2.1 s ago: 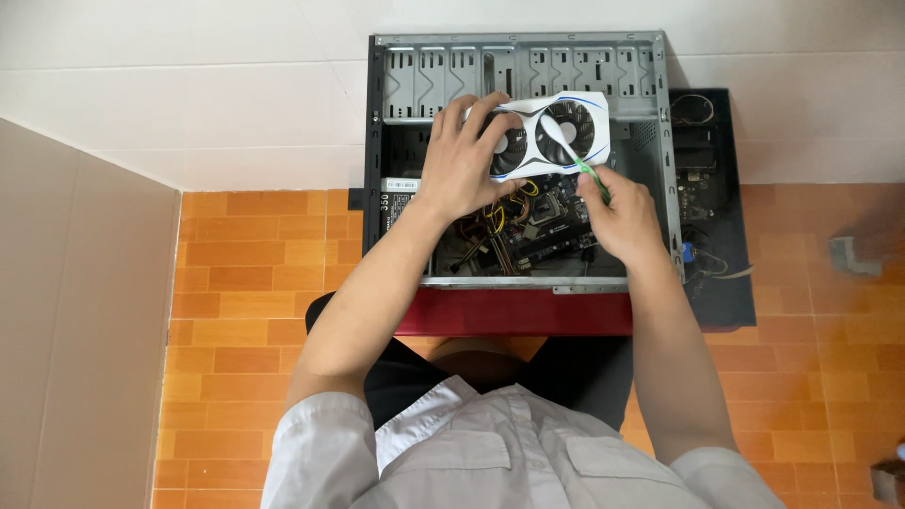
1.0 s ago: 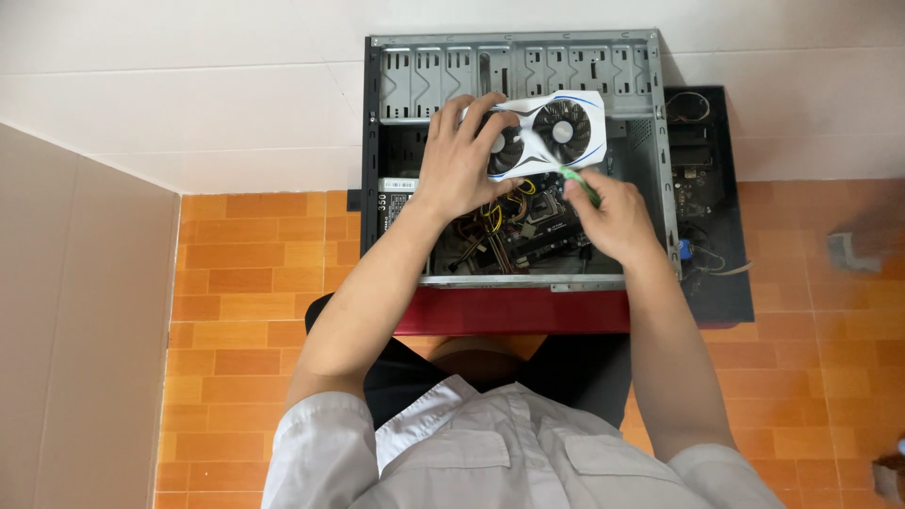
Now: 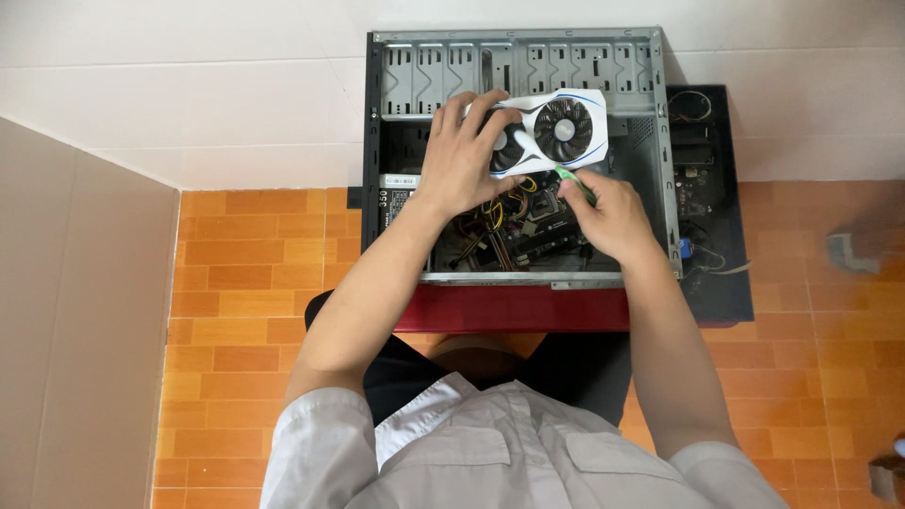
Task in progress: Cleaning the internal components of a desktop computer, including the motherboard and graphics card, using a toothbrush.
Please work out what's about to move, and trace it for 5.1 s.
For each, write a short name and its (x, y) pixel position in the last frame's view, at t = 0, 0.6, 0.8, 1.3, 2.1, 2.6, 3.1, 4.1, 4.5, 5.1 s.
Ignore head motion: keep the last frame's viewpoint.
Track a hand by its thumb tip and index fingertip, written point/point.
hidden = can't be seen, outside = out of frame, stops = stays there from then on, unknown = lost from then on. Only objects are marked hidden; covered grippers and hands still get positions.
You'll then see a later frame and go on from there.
white dual-fan graphics card: (533, 133) (534, 134) (534, 133) (534, 133) (532, 141) (542, 164) (545, 157) (538, 156) (541, 154) (541, 149)
green and white toothbrush: (560, 170) (545, 184) (562, 169) (540, 199) (646, 137) (632, 145) (643, 155) (654, 133) (664, 134) (649, 129)
left hand: (512, 177)/(514, 116) (509, 176)/(513, 116) (511, 177)/(513, 117) (509, 178)/(513, 116) (513, 182)/(512, 127) (514, 199)/(527, 150) (520, 193)/(528, 132) (509, 193)/(536, 113) stops
right hand: (567, 187)/(562, 194) (555, 200)/(554, 204) (570, 185)/(568, 193) (550, 210)/(546, 221) (611, 162)/(625, 165) (606, 167)/(616, 163) (613, 154)/(628, 140) (619, 157)/(628, 154) (622, 158)/(633, 158) (610, 159)/(624, 156)

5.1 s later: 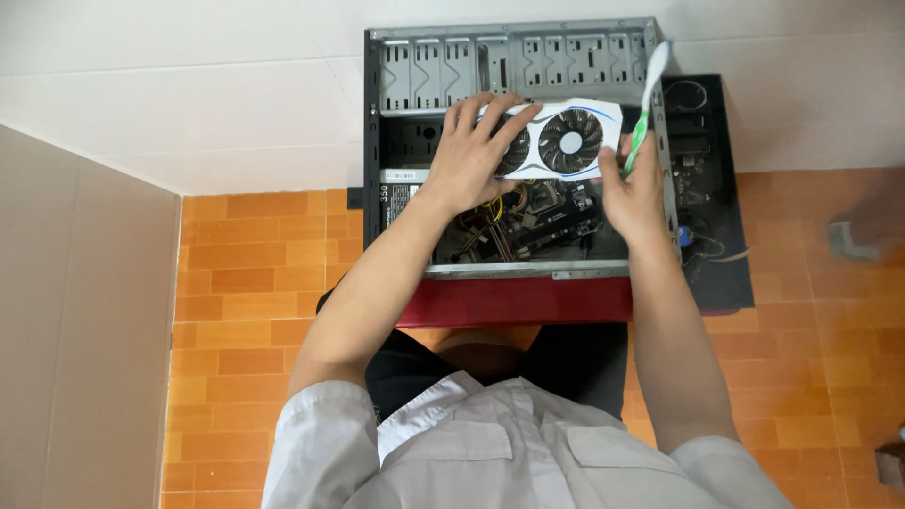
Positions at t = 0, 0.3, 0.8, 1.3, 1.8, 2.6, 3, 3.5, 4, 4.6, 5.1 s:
white dual-fan graphics card: (537, 143) (527, 132) (523, 126) (522, 129) (524, 133) stops
green and white toothbrush: (642, 122) (615, 132) (591, 148) (576, 156) (583, 148) (588, 146) (573, 160) (584, 152) (572, 161) stops
left hand: (510, 186)/(533, 103) (505, 174)/(523, 97) (502, 167)/(517, 92) (499, 170)/(519, 95) (503, 174)/(522, 100) (500, 178)/(522, 101) stops
right hand: (605, 152)/(618, 148) (603, 150)/(608, 171) (593, 162)/(597, 196) (578, 166)/(587, 199) (584, 161)/(589, 193) (592, 163)/(591, 180) (578, 176)/(574, 179) (586, 165)/(592, 202) (574, 175)/(584, 206) stops

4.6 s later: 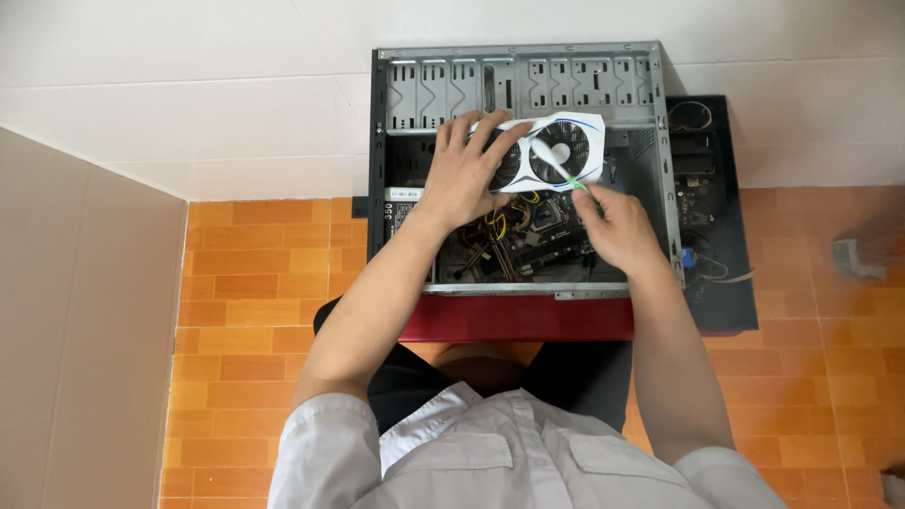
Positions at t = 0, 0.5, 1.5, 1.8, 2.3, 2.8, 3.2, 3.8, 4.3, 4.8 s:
left hand: (504, 197)/(526, 126) (505, 197)/(526, 127) (503, 197)/(525, 126) (503, 197)/(525, 127) (501, 199)/(524, 126) (503, 200)/(523, 128) (501, 199)/(523, 127) (506, 202)/(523, 126) (506, 201)/(522, 137) (506, 199)/(506, 151)

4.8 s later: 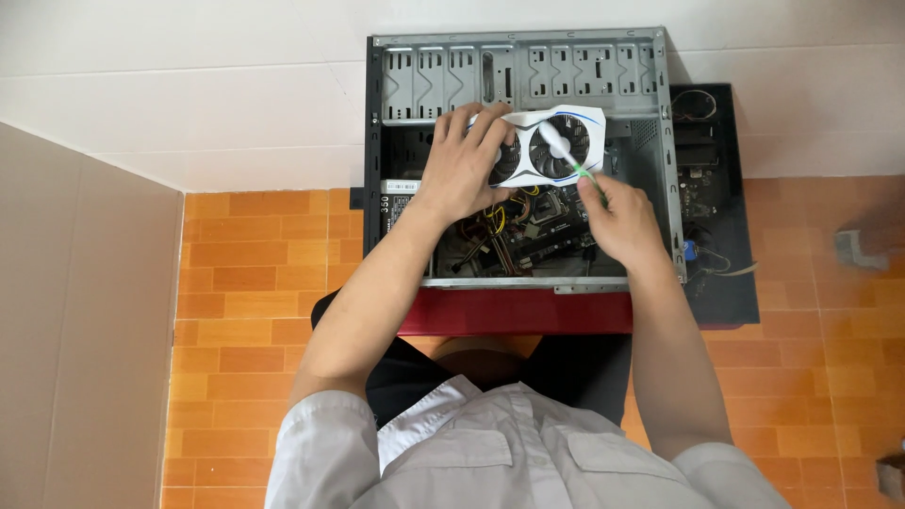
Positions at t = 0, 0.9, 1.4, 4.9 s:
green and white toothbrush: (580, 168) (568, 175) (575, 171) (674, 164)
left hand: (505, 191)/(504, 143) (505, 191)/(512, 131) (501, 184)/(504, 111) unknown
right hand: (582, 183)/(589, 213) (574, 190)/(579, 217) (581, 186)/(588, 205) (660, 188)/(634, 186)

